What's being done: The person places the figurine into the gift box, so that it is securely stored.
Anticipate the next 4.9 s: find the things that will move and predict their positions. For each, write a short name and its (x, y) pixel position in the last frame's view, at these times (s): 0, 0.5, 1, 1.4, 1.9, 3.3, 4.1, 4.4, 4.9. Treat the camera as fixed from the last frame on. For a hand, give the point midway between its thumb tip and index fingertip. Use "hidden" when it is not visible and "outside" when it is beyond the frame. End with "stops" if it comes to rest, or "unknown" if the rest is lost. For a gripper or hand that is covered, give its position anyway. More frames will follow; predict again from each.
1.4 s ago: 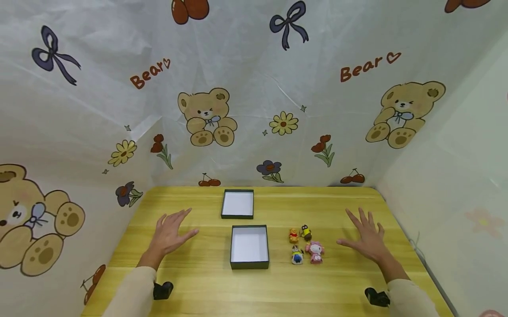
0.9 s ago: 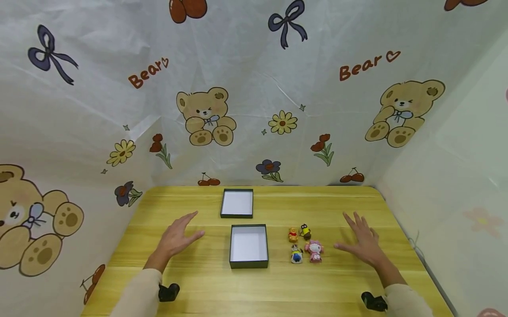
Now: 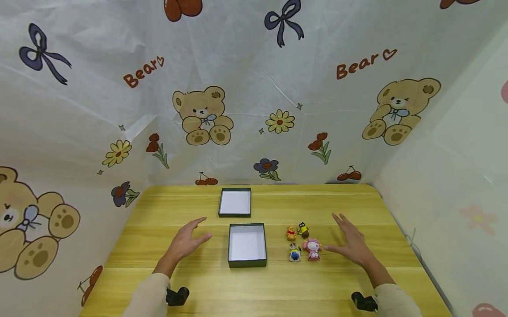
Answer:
left hand: (211, 227) (216, 227) (220, 229) (225, 230) (229, 232) (233, 237) stops
right hand: (333, 231) (328, 234) (324, 239) (320, 241) (317, 243) (314, 245) stops

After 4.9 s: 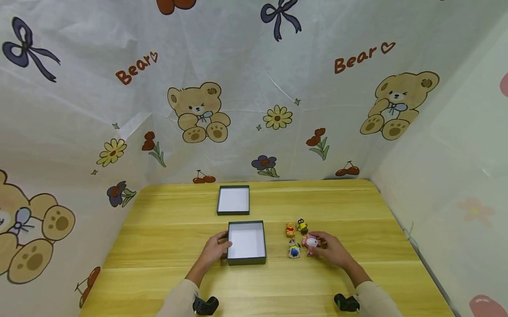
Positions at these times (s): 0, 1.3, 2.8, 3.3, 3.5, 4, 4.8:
pink and white bunny figurine: (311, 245) (311, 244) (309, 237) (303, 235) (300, 234) (296, 231) (285, 223)
right hand: (312, 242) (314, 241) (313, 233) (306, 231) (304, 230) (300, 225) (288, 219)

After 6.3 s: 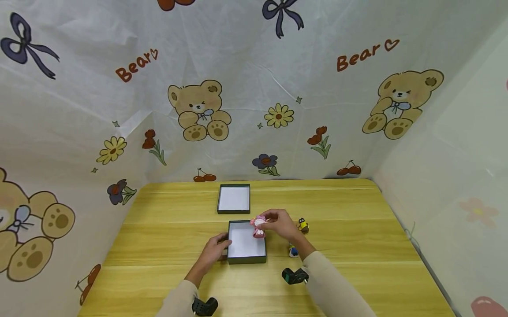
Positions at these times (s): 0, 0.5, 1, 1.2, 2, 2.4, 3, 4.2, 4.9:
pink and white bunny figurine: (259, 226) (254, 227) (248, 229) (247, 231) (242, 235) (241, 237) (239, 243) (238, 246) (237, 249)
right hand: (262, 223) (257, 224) (251, 226) (249, 228) (244, 234) (243, 236) (240, 242) (240, 247) (242, 248)

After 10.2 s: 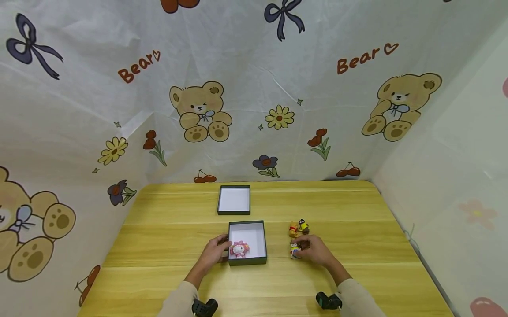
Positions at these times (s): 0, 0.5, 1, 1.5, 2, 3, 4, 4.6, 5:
yellow, white and blue figurine: (294, 250) (287, 246) (274, 237) (266, 235) (260, 236) (254, 244) (254, 248) stops
right hand: (297, 250) (288, 247) (276, 239) (269, 236) (262, 237) (256, 247) (256, 253) stops

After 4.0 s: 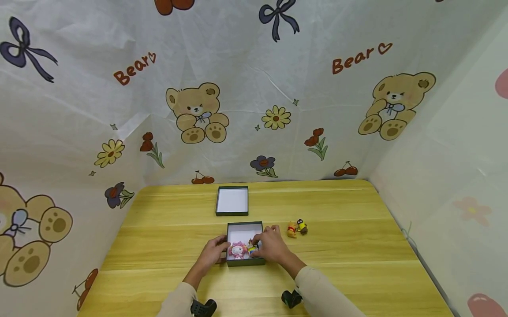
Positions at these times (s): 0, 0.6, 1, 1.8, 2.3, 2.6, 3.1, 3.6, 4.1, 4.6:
right hand: (254, 254) (256, 255) (256, 254) (257, 257) (256, 255) (255, 251) (263, 236) (279, 224) (294, 221) (304, 224)

